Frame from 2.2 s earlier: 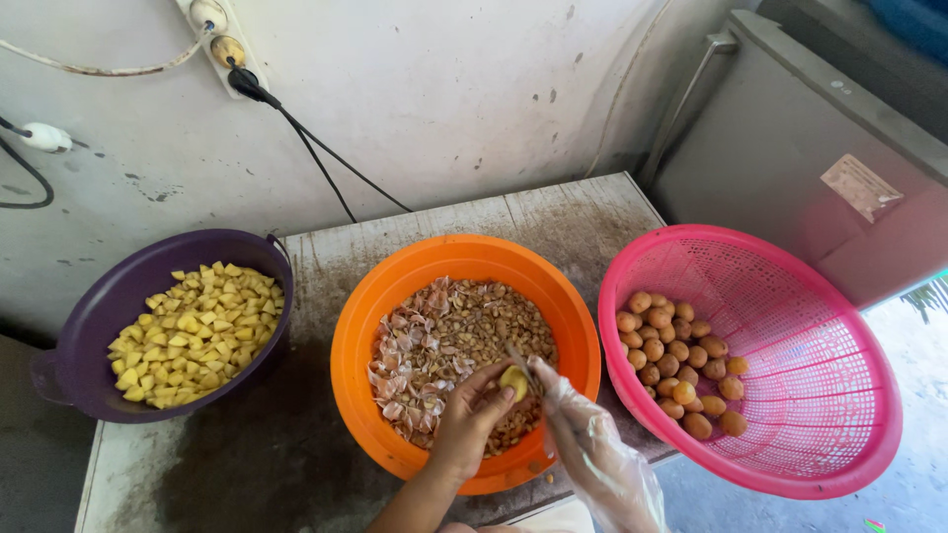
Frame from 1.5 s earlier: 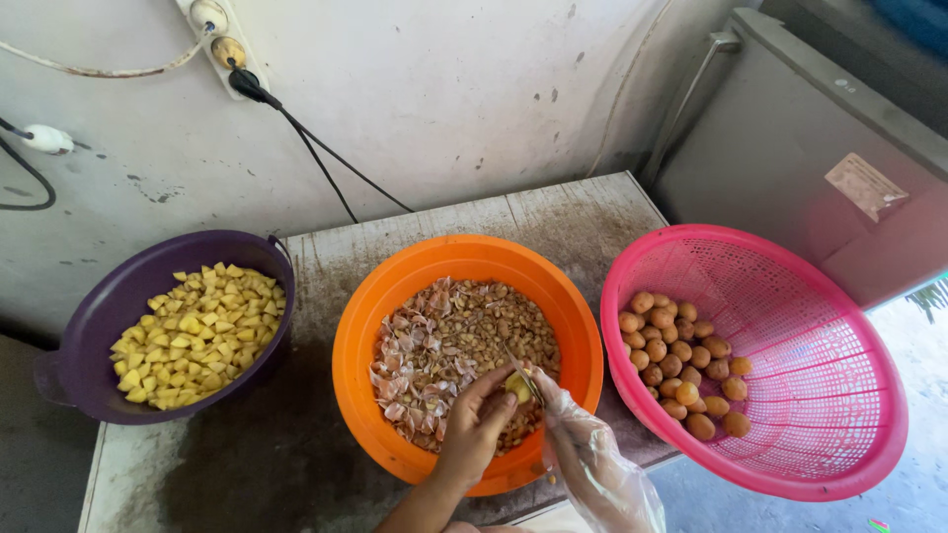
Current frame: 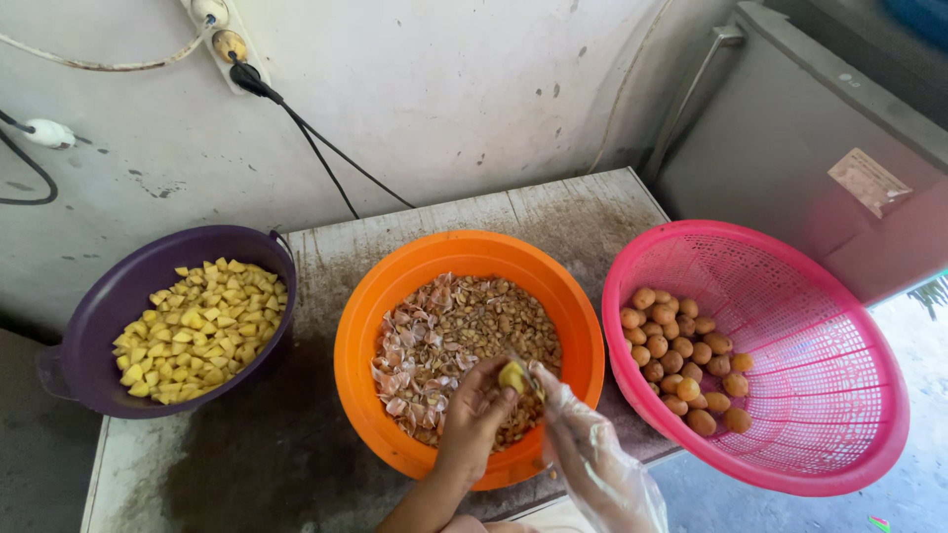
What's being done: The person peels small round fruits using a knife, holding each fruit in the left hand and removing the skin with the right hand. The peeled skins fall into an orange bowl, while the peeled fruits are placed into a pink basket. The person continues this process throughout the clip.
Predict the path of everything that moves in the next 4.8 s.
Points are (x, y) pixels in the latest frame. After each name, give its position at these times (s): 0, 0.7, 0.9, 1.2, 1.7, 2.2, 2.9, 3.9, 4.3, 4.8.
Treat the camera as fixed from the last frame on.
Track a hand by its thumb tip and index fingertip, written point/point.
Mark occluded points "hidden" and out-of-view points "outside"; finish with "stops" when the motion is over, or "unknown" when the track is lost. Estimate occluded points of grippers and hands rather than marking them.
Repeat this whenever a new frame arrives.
small round fruit: (512, 378) (517, 383) (533, 392) (519, 385) (514, 377) (508, 380) (509, 381) (515, 382) (527, 391) (529, 388)
left hand: (516, 393)/(512, 365) (526, 400)/(518, 374) (532, 408)/(527, 379) (518, 398)/(516, 371) (520, 398)/(512, 365) (516, 396)/(502, 371) (512, 389)/(502, 372) (512, 391)/(514, 364) (522, 400)/(525, 372) (522, 396)/(526, 368)

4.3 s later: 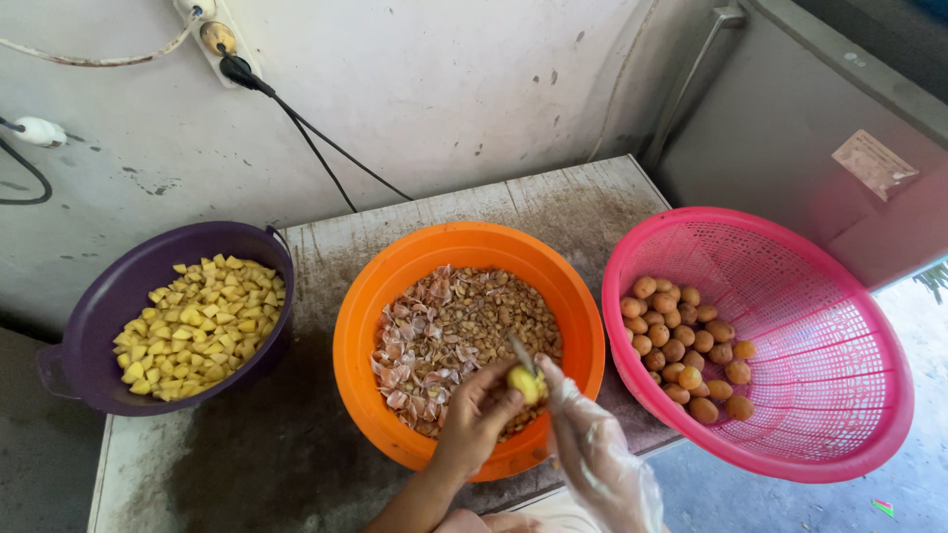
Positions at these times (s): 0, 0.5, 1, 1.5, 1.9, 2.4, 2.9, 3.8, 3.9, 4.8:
small knife: (523, 355) (526, 354) (511, 359) (485, 389) (500, 366) (491, 380) (510, 358) (493, 383) (491, 377) (546, 347)
small round fruit: (524, 383) (526, 380) (488, 382) (496, 383) (511, 401) (503, 373) (519, 396) (503, 379) (503, 374) (514, 373)
left hand: (519, 392)/(522, 364) (519, 389)/(523, 360) (475, 367)/(502, 374) (479, 370)/(495, 371) (493, 378)/(500, 384) (481, 377)/(502, 366) (500, 380)/(520, 385) (481, 370)/(509, 377) (481, 370)/(506, 379) (505, 369)/(511, 363)
right hand: (553, 416)/(551, 376) (560, 418)/(556, 374) (551, 427)/(543, 385) (524, 433)/(520, 395) (532, 417)/(521, 376) (533, 428)/(526, 392) (537, 413)/(534, 378) (529, 431)/(519, 385) (530, 425)/(526, 389) (581, 402)/(559, 366)

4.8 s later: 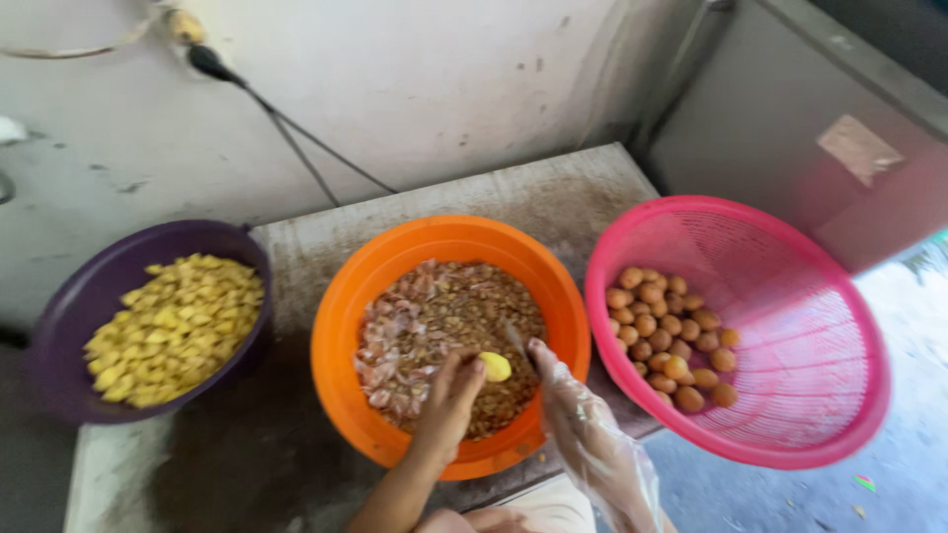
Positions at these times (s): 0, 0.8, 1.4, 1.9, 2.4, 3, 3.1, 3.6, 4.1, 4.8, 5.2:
small knife: (517, 341) (767, 507) (829, 513) (613, 402) (496, 382) (491, 367) (489, 370) (501, 361) (493, 351) (512, 342) (491, 373)
small round fruit: (493, 366) (690, 419) (690, 419) (690, 419) (690, 419) (690, 419) (690, 419) (690, 419) (690, 419) hidden hidden
small round fruit: hidden hidden (743, 400) (607, 401) (497, 391) (493, 365) (494, 366) (496, 374) (498, 382) (514, 395) (487, 373)
left hand: (479, 363)/(486, 357) (770, 381)/(766, 362) (743, 410)/(748, 391) (614, 416)/(614, 379) (499, 402)/(495, 375) (491, 386)/(492, 352) (495, 383)/(493, 353) (495, 389)/(492, 350) (502, 393)/(502, 367) (507, 407)/(511, 378) (490, 386)/(486, 359)
right hand: (553, 394)/(531, 359) outside/(778, 508) outside/(828, 507) (649, 464)/(635, 434) (535, 444)/(532, 405) (524, 422)/(520, 379) (522, 425)/(515, 383) (531, 412)/(524, 369) (527, 415)/(520, 374) (532, 412)/(533, 370) (522, 428)/(515, 386)

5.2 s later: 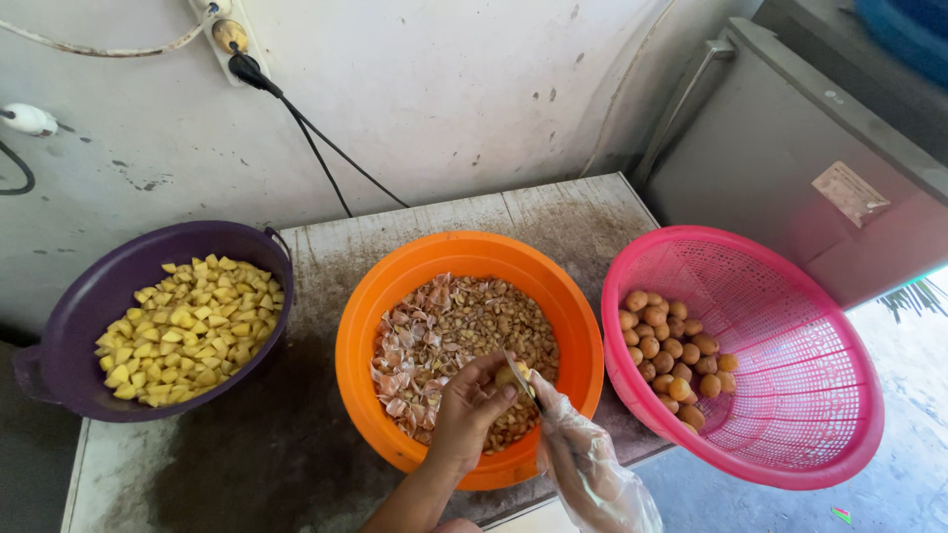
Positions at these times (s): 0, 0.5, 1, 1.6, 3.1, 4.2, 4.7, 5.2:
small knife: (518, 376) (528, 385) (533, 389) (536, 356) (520, 371) (532, 362) (514, 385) (501, 375)
small round fruit: (510, 378) (513, 384) (512, 382) (522, 392) (506, 381) (532, 408) (498, 375) (501, 378)
left hand: (513, 390)/(509, 363) (511, 391)/(513, 363) (512, 393)/(516, 361) (522, 403)/(527, 370) (508, 398)/(506, 365) (525, 415)/(530, 388) (491, 375)/(497, 363) (498, 380)/(502, 376)
right hand: (546, 432)/(542, 389) (549, 426)/(538, 382) (558, 433)/(555, 390) (558, 414)/(552, 375) (545, 421)/(539, 378) (554, 424)/(555, 385) (539, 436)/(530, 391) (534, 416)/(525, 375)

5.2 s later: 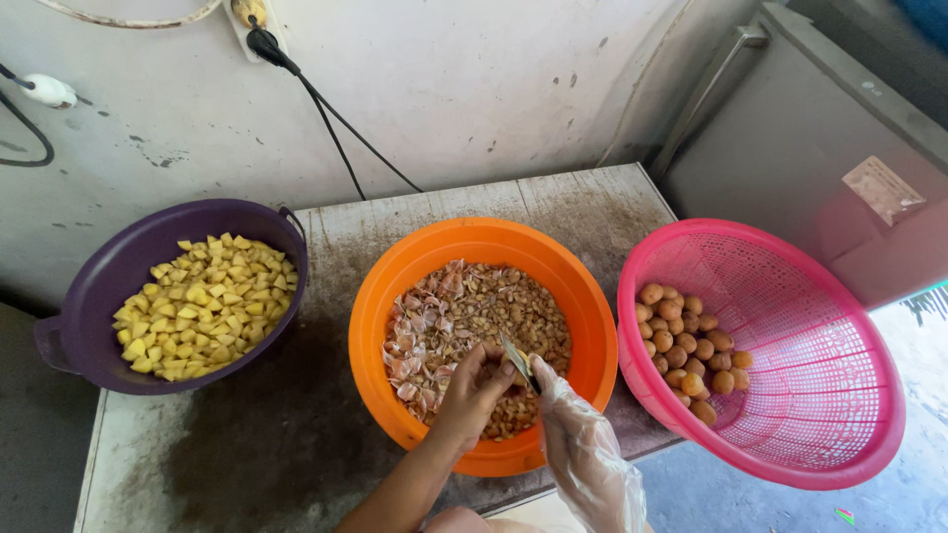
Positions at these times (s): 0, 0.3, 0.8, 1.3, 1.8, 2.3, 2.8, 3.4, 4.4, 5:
small knife: (518, 364) (532, 368) (545, 349) (525, 376) (546, 349) (537, 356) (523, 382) (536, 351) (526, 372) (531, 340)
small round fruit: (517, 367) (521, 371) (539, 391) (524, 369) (540, 392) (535, 387) (516, 372) (535, 394) (514, 364) (530, 381)
left hand: (514, 369)/(517, 365) (514, 375)/(521, 365) (533, 396)/(542, 375) (521, 379)/(528, 358) (533, 397)/(539, 373) (534, 399)/(535, 371) (513, 383)/(508, 361) (532, 395)/(525, 382) (505, 366)/(511, 347) (523, 384)/(527, 363)
right hand: (551, 406)/(544, 365) (559, 421)/(557, 376) (565, 413)/(562, 365) (560, 431)/(557, 388) (561, 403)/(555, 359) (569, 420)/(567, 376) (557, 436)/(560, 397) (561, 412)/(552, 366) (553, 430)/(554, 386) (557, 399)/(552, 360)

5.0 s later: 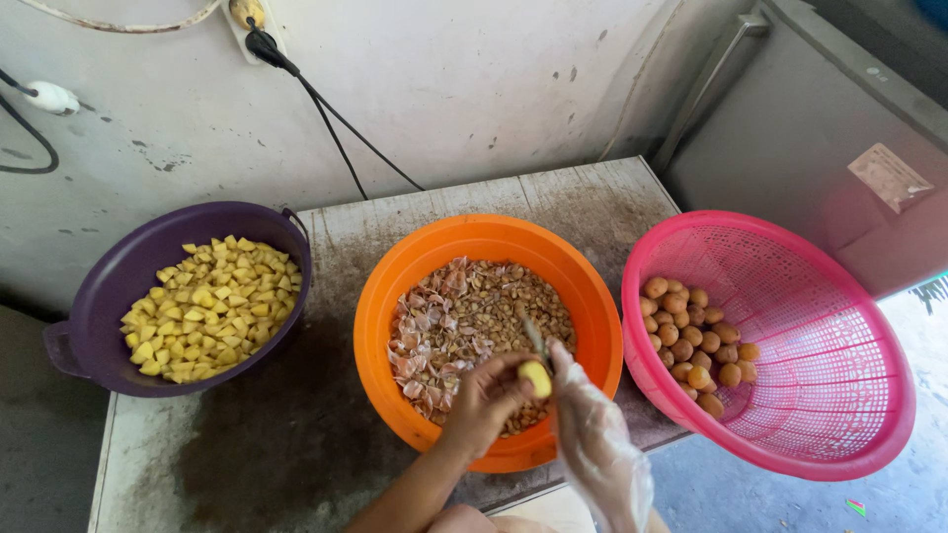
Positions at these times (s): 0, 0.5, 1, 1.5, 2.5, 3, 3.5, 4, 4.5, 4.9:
small knife: (535, 338) (518, 371) (544, 344) (532, 356) (538, 355) (548, 352) (528, 370) (524, 365) (528, 369) (529, 349)
small round fruit: (535, 379) (520, 363) (541, 389) (531, 378) (537, 386) (547, 396) (518, 365) (518, 367) (524, 368) (530, 376)
left hand: (528, 382)/(531, 361) (517, 376)/(521, 347) (537, 395)/(542, 370) (532, 390)/(537, 369) (536, 396)/(536, 375) (544, 406)/(548, 377) (516, 375)/(519, 347) (523, 379)/(516, 358) (525, 381)/(525, 350) (534, 389)/(535, 364)
right hand: (562, 396)/(557, 357) (554, 433)/(555, 391) (565, 404)/(556, 364) (565, 408)/(558, 363) (562, 414)/(555, 372) (571, 417)/(576, 373) (560, 430)/(561, 386) (553, 411)/(543, 372) (555, 425)/(553, 382) (557, 407)/(547, 366)

